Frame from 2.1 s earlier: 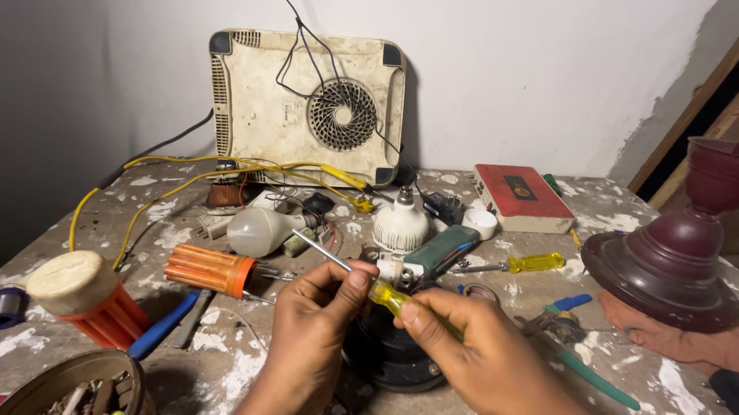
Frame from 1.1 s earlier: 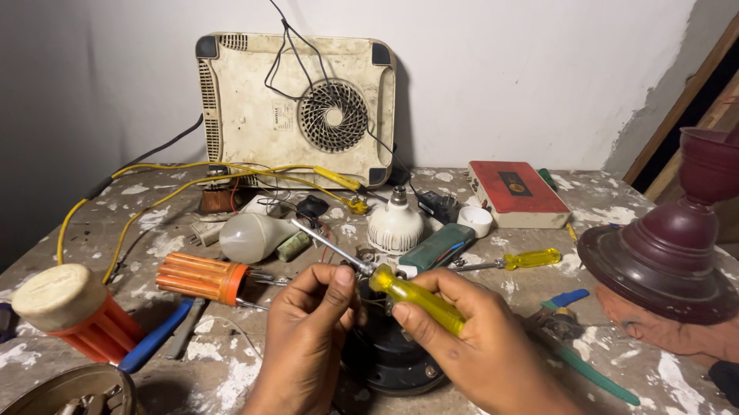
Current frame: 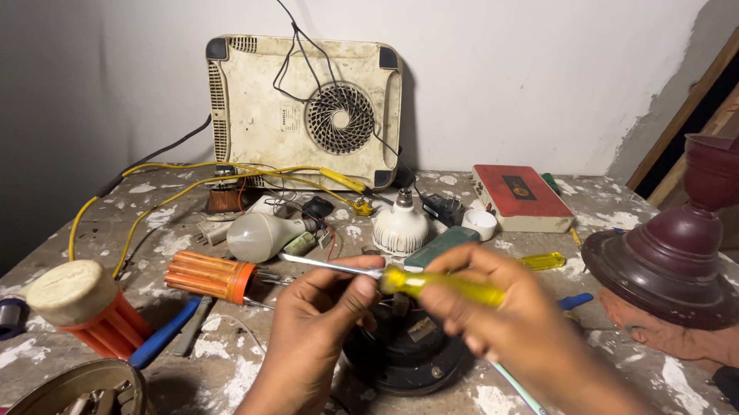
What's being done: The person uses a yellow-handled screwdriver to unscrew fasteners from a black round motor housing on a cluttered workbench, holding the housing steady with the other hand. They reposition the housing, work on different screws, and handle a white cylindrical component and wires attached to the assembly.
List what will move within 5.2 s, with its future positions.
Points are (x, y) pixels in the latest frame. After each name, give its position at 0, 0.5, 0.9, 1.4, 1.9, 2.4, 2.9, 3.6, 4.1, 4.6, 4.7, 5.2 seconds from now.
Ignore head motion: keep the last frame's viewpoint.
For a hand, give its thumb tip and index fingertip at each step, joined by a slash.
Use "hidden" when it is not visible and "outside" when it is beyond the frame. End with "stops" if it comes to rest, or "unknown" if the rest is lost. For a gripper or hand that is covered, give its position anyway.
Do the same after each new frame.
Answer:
yellow-handled screwdriver: (400, 281) (571, 245) (500, 246) (472, 272) (473, 266) (468, 268) (441, 274) (441, 285) (428, 281) (407, 263) (405, 261) (397, 263)
black round motor housing: (404, 339) (416, 333) (414, 305) (407, 308) (407, 301) (404, 304) (390, 307) (404, 310) (402, 307) (389, 304) (386, 304) (379, 304)
left hand: (370, 288)/(378, 271) (384, 295)/(376, 274) (401, 303)/(377, 260) (411, 334)/(378, 267) (410, 340)/(379, 262) (401, 341)/(383, 262) (371, 321)/(341, 264) (365, 301)/(351, 290) (357, 297)/(351, 302) (347, 283)/(346, 292) (345, 283)/(343, 293) (342, 285)/(335, 293)
right hand: (438, 292)/(433, 283) (593, 198)/(555, 209) (527, 215)/(501, 186) (494, 243)/(467, 214) (498, 234)/(470, 209) (493, 238)/(466, 211) (469, 251)/(451, 217) (460, 278)/(453, 244) (456, 273)/(444, 240) (433, 244)/(428, 218) (432, 244)/(425, 220) (422, 247)/(417, 221)

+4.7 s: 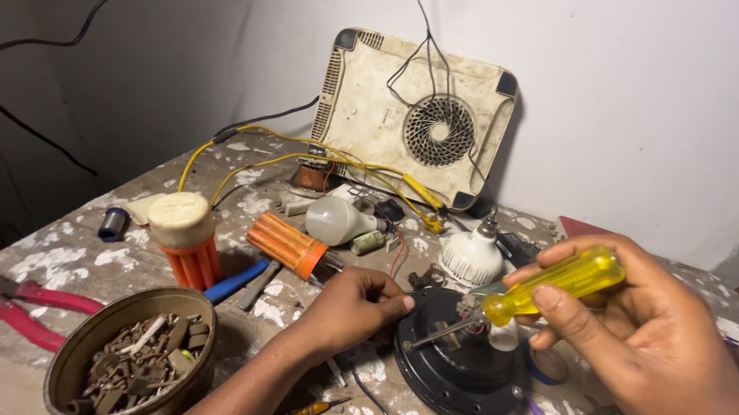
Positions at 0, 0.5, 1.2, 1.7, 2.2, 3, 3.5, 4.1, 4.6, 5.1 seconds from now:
yellow-handled screwdriver: (503, 305) (493, 304) (495, 306) (495, 306) (489, 306) (433, 314) (420, 309) (425, 315) (423, 333) (384, 360)
black round motor housing: (464, 350) (455, 348) (456, 355) (455, 356) (453, 356) (444, 361) (445, 363) (415, 364) (415, 366) (411, 370)
left hand: (410, 304)/(402, 314) (406, 305)/(394, 311) (408, 310)/(396, 316) (408, 311)/(396, 316) (405, 311)/(393, 317) (396, 312)/(386, 317) (399, 312)/(387, 316) (385, 311)/(353, 341) (399, 327)/(363, 346) (399, 326)/(362, 346)
right hand: (551, 296)/(545, 262) (538, 296)/(536, 261) (535, 294)/(530, 262) (533, 293)/(530, 264) (526, 294)/(527, 266) (435, 305)/(449, 285) (431, 295)/(449, 227) (426, 273)/(486, 272) (425, 286)/(463, 276) (384, 356)/(409, 328)

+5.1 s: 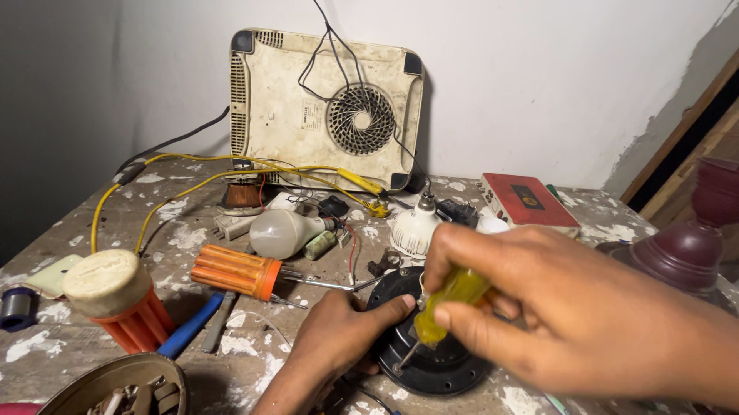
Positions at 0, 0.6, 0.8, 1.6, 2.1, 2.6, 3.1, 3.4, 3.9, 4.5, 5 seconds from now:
yellow-handled screwdriver: (432, 325) (441, 324) (442, 319) (473, 300) (462, 306) (465, 303) (464, 302) (460, 306) (461, 299) (445, 308) (453, 306)
black round motor housing: (430, 337) (434, 336) (435, 334) (447, 339) (442, 338) (447, 337) (447, 338) (447, 352) (454, 347) (450, 351) (449, 344)
right hand: (435, 321)/(440, 296) (437, 314)/(450, 297) (458, 314)/(462, 304) (451, 269)/(448, 213) (446, 280)/(452, 217) (463, 281)/(437, 223) (458, 273)/(438, 217) (466, 286)/(435, 219) (436, 270)/(431, 201) (444, 279)/(416, 198) (441, 269)/(429, 200)

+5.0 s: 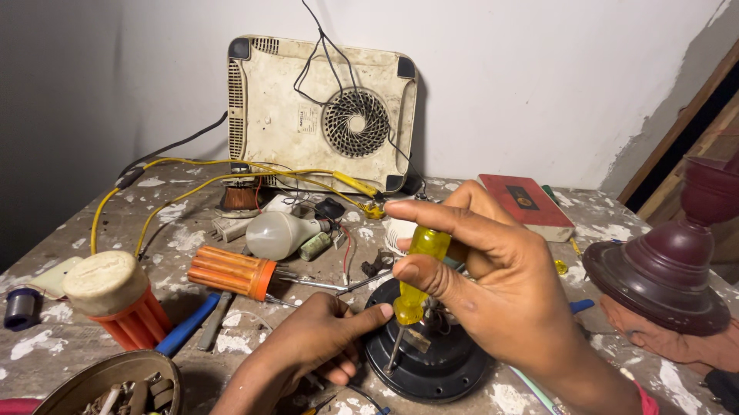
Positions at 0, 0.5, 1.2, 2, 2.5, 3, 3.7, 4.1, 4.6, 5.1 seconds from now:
yellow-handled screwdriver: (410, 305) (402, 306) (398, 326) (435, 328) (444, 342) (444, 343) (447, 357) (435, 333) (426, 351) (429, 370)
black round motor housing: (427, 342) (424, 342) (418, 349) (407, 345) (414, 351) (417, 351) (415, 346) (417, 344) (415, 349) (412, 349)
left hand: (389, 309)/(360, 345) (383, 309)/(355, 346) (382, 310)/(356, 343) (374, 314)/(351, 343) (381, 315)/(358, 344) (383, 314)/(365, 346) (380, 313)/(363, 344) (382, 313)/(360, 347) (395, 320)/(353, 358) (395, 319)/(356, 358)
right hand: (399, 270)/(390, 206) (411, 264)/(404, 228) (416, 309)/(393, 278) (428, 294)/(457, 291) (443, 319)/(465, 302) (445, 336)/(466, 296) (454, 373)/(455, 325) (430, 329)/(448, 286) (425, 356)/(449, 311) (450, 411)/(414, 352)

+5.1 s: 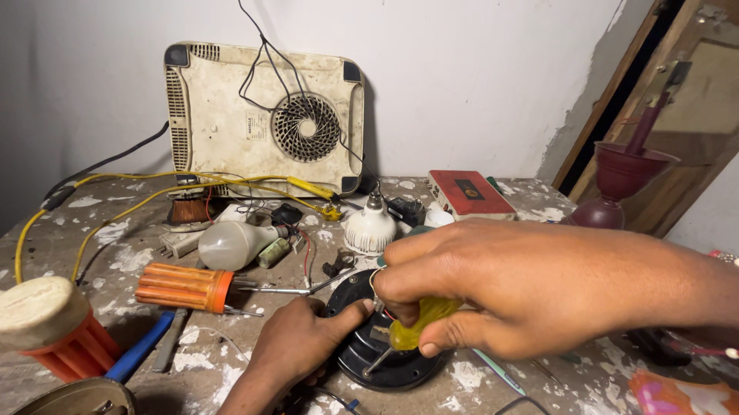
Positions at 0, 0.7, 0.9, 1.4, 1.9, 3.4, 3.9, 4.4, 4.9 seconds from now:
yellow-handled screwdriver: (404, 334) (405, 327) (419, 320) (410, 303) (463, 310) (515, 300) (479, 312) (473, 313) (471, 298)
black round motor housing: (387, 333) (388, 332) (390, 330) (388, 331) (387, 332) (364, 303) (357, 303) stops
left hand: (368, 307)/(335, 350) (368, 307)/(335, 351) (370, 305)/(333, 352) (370, 307)/(332, 356) (338, 282)/(302, 318) (378, 285)/(346, 259) (366, 284)/(331, 259) (355, 289)/(331, 262) (350, 280)/(334, 256)
right hand: (425, 364)/(390, 322) (404, 321)/(399, 282) (438, 327)/(417, 287) (396, 283)/(416, 251) (483, 276)/(488, 275) (563, 289)/(542, 287) (508, 308)/(498, 295) (496, 301)/(487, 301) (496, 281)/(489, 283)

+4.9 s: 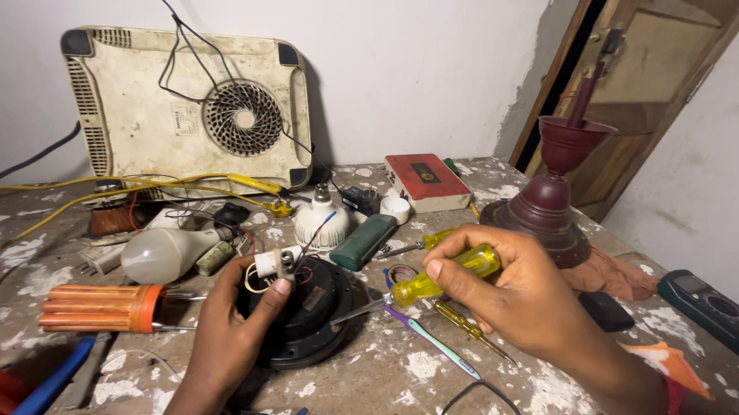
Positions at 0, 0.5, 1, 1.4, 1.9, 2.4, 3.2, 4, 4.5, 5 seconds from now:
yellow-handled screwdriver: (409, 292) (420, 298) (409, 304) (407, 307) (385, 282) (390, 284) (387, 290) (375, 283) (358, 280) (358, 284)
black round motor housing: (293, 309) (295, 305) (291, 312) (291, 312) (275, 295) (283, 293) (278, 297) (275, 297) (281, 297) (274, 301)
left hand: (285, 283)/(270, 257) (294, 285)/(267, 260) (299, 293)/(257, 269) (298, 297)/(252, 271) (288, 280)/(239, 252) (291, 278)/(245, 256) (286, 282)/(240, 258) (285, 285)/(237, 259) stops
right hand: (433, 271)/(428, 273) (442, 315)/(434, 294) (423, 328)/(408, 298) (429, 331)/(399, 300) (393, 300)/(375, 267) (397, 305)/(381, 273) (408, 303)/(390, 279) (393, 292)/(371, 270) (385, 277)/(353, 275) (368, 296)/(359, 281)

